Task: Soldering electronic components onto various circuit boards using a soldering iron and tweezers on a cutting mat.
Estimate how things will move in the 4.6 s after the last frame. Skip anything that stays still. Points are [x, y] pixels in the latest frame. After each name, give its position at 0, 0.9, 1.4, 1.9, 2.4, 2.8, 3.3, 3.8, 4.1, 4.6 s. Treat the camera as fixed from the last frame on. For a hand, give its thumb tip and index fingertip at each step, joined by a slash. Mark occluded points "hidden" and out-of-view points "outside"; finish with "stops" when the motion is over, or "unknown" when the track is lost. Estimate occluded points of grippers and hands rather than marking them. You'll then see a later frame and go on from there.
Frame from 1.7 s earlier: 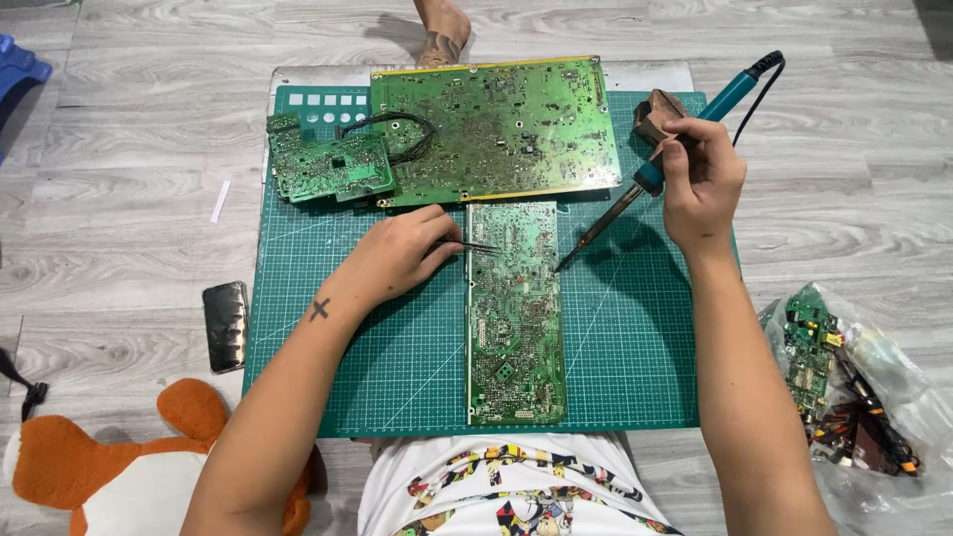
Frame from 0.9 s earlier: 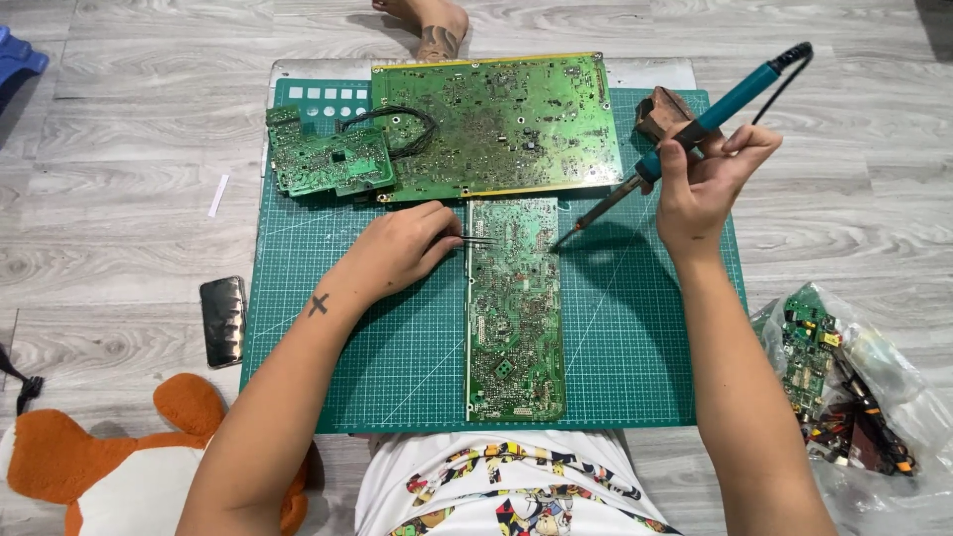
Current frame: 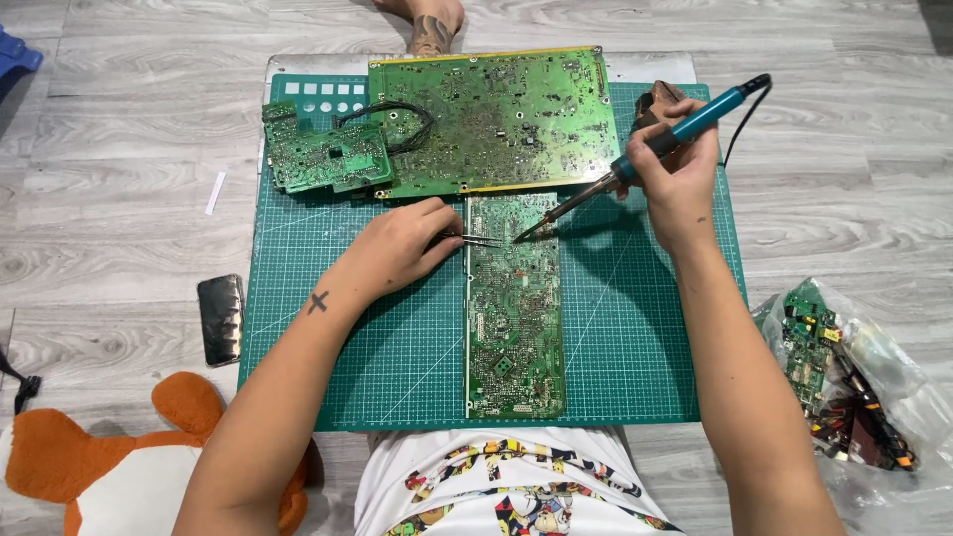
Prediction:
teal soldering iron: [643, 156] [630, 161] [636, 159] [632, 155] [617, 172] [591, 214] stops
black tweezers: [460, 237] [461, 238] [458, 240] [454, 244] [453, 245] [440, 251] stops
left hand: [458, 240]/[452, 231] [455, 241]/[452, 233] [450, 246]/[450, 238] [448, 248]/[443, 243] [449, 250]/[445, 243] [378, 264]/[371, 231] [266, 355]/[258, 331] [264, 348]/[253, 328] stops
right hand: [631, 147]/[672, 109] [619, 148]/[654, 113] [627, 140]/[665, 109] [620, 144]/[659, 111] [634, 157]/[643, 154] [657, 235]/[664, 221] [754, 359]/[742, 339] [749, 333]/[739, 315] stops

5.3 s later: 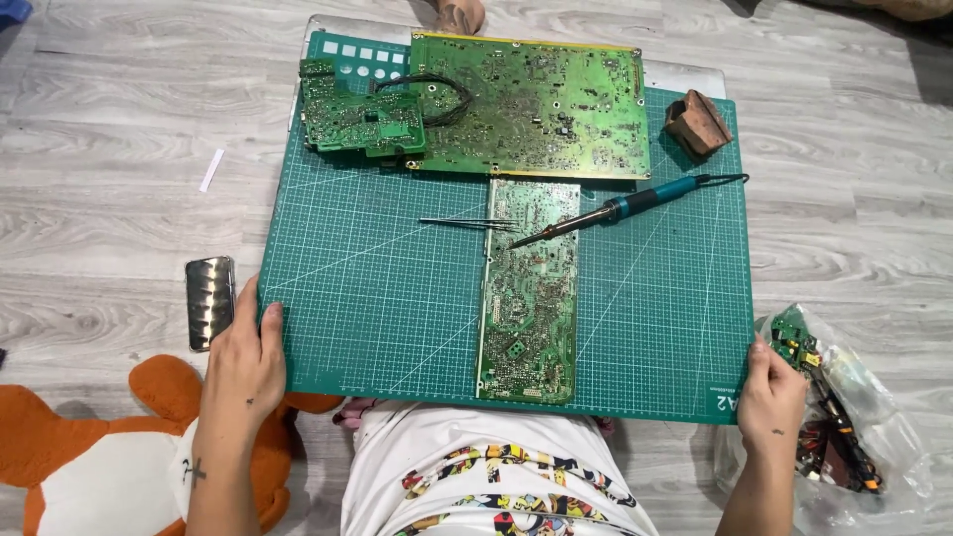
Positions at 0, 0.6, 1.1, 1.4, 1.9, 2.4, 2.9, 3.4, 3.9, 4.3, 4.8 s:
teal soldering iron: [622, 207] [622, 207] [622, 207] [622, 207] [622, 207] [622, 207] [622, 207] [620, 198] [633, 193] [683, 157] [678, 168]
left hand: [267, 310]/[266, 276] [265, 308]/[267, 281] [255, 312]/[266, 288] [249, 310]/[255, 292] [260, 312]/[263, 291] [270, 314]/[270, 296] [432, 257]/[425, 206] [469, 228]/[463, 219] [470, 216]/[460, 215] [469, 221]/[468, 209] [469, 224]/[469, 209]
right hand: [758, 348]/[754, 335] [762, 346]/[756, 337] [764, 358]/[759, 341] [757, 337]/[754, 327] [759, 333]/[750, 319] [756, 349]/[754, 335] [679, 247]/[688, 202] [638, 209]/[634, 187] [651, 197]/[638, 174] [705, 137]/[737, 127] [681, 161]/[680, 139]

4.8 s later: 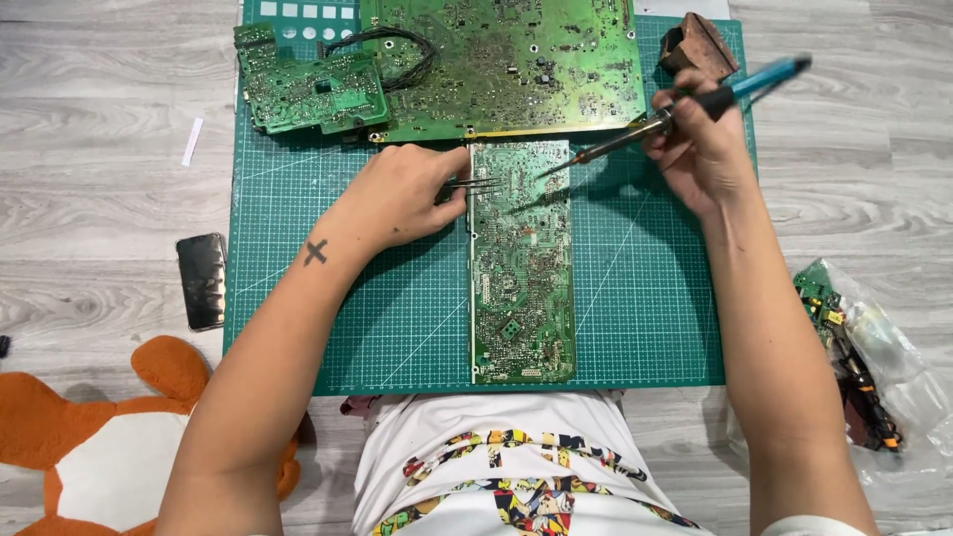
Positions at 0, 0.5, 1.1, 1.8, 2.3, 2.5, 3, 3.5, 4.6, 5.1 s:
teal soldering iron: [677, 116] [671, 135] [663, 138] [660, 142] stops
right hand: [681, 107]/[680, 82] [642, 126]/[630, 120] [632, 131]/[620, 138] [628, 133]/[616, 145] stops

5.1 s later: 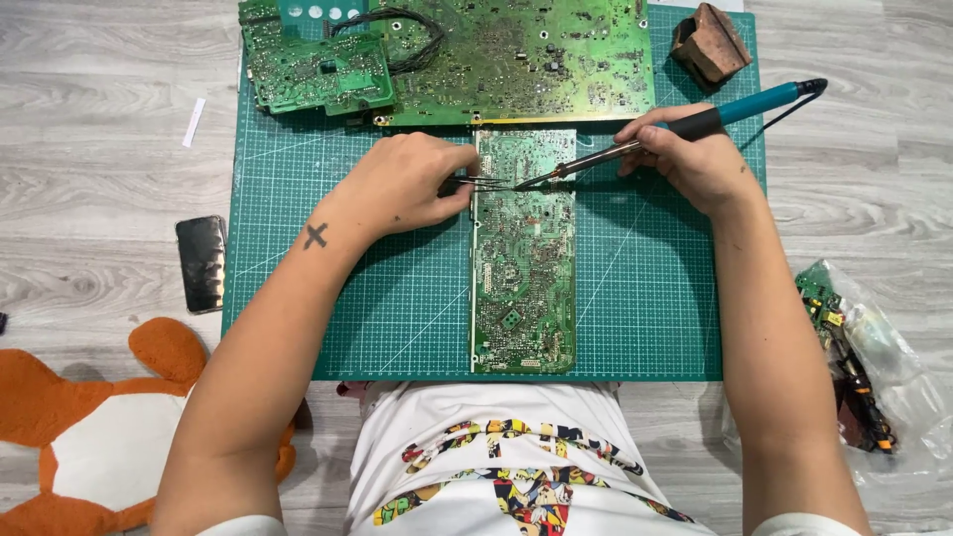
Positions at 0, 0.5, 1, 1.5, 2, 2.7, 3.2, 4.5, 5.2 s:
right hand: [642, 131]/[627, 135] [642, 137]/[624, 134] [650, 139]/[637, 136] [646, 137]/[631, 137] [646, 134]/[635, 137] [636, 143]/[623, 141] stops

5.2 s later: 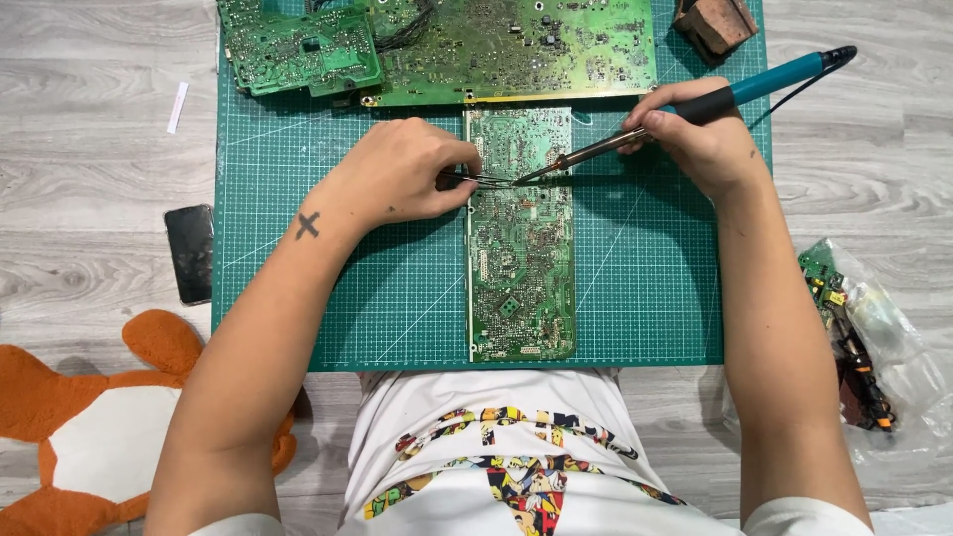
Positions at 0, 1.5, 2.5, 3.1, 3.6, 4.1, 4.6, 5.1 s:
teal soldering iron: [685, 115] [659, 137] [649, 158] [683, 134] [688, 145] [690, 143] [677, 139] [675, 135]
black tweezers: [469, 177] [476, 179] [491, 151] [490, 193] [513, 216] [534, 238] hidden hidden
narrow green circuit board: [521, 234] [528, 243] [496, 238] [503, 240] [517, 258] [512, 258] [509, 230] [526, 231]
left hand: [462, 181]/[468, 173] [477, 186]/[473, 180] [487, 152]/[487, 153] [514, 218]/[489, 164] [521, 250]/[528, 194] [507, 317]/[529, 214] [485, 285]/[499, 189] [526, 212]/[496, 192]
right hand: [644, 124]/[630, 118] [628, 151]/[612, 152] [624, 178]/[609, 190] [666, 141]/[643, 148] [671, 160]/[649, 166] [666, 161]/[646, 171] [653, 154]/[637, 153] [650, 145]/[629, 140]

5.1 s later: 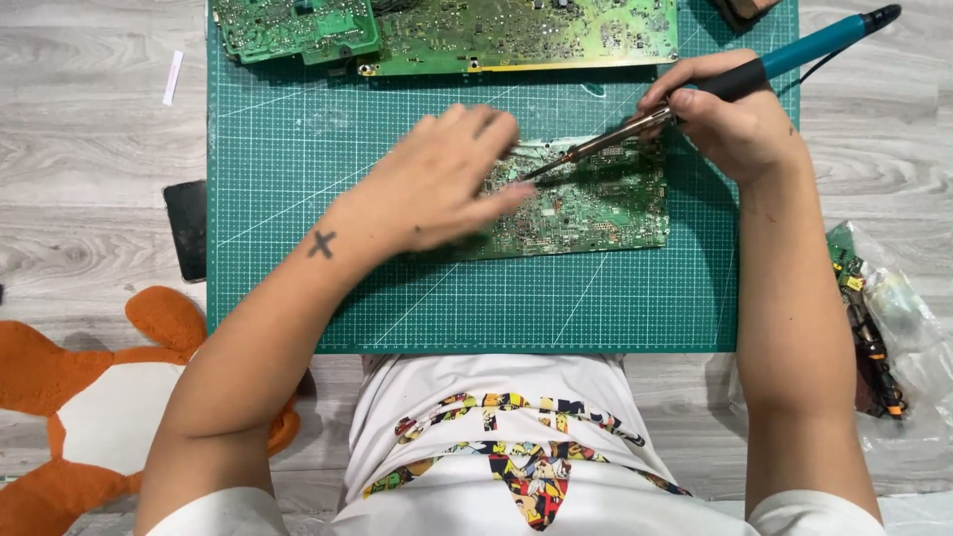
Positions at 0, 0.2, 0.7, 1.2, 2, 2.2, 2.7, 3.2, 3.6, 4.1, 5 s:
teal soldering iron: [707, 92] [703, 97] [702, 100] [701, 103] [722, 107] [724, 106] [740, 106] [723, 104] [701, 115] [691, 122] [685, 128]
black tweezers: hidden hidden [439, 160] [425, 167] [388, 149] [387, 150] [390, 151] [406, 151] [442, 184] [451, 194] [451, 190]
narrow green circuit board: [532, 199] [536, 201] [539, 201] [539, 200] [537, 200] [535, 199] [535, 202] [557, 198] stops
left hand: [531, 182]/[499, 156] [487, 140]/[456, 139] [458, 164]/[448, 154] [442, 171]/[433, 164] [389, 234]/[411, 144] [395, 236]/[409, 143] [398, 232]/[405, 147] [418, 226]/[430, 145] [446, 196]/[444, 179] [448, 197]/[451, 185] [447, 196]/[453, 183]
right hand: [677, 103]/[653, 96] [672, 107]/[649, 97] [667, 107]/[646, 99] [661, 118]/[641, 111] [689, 123]/[668, 109] [690, 121]/[666, 109] [706, 116]/[683, 113] [685, 119]/[665, 109] [654, 137]/[633, 123] [643, 147]/[627, 133] [636, 150]/[620, 132]

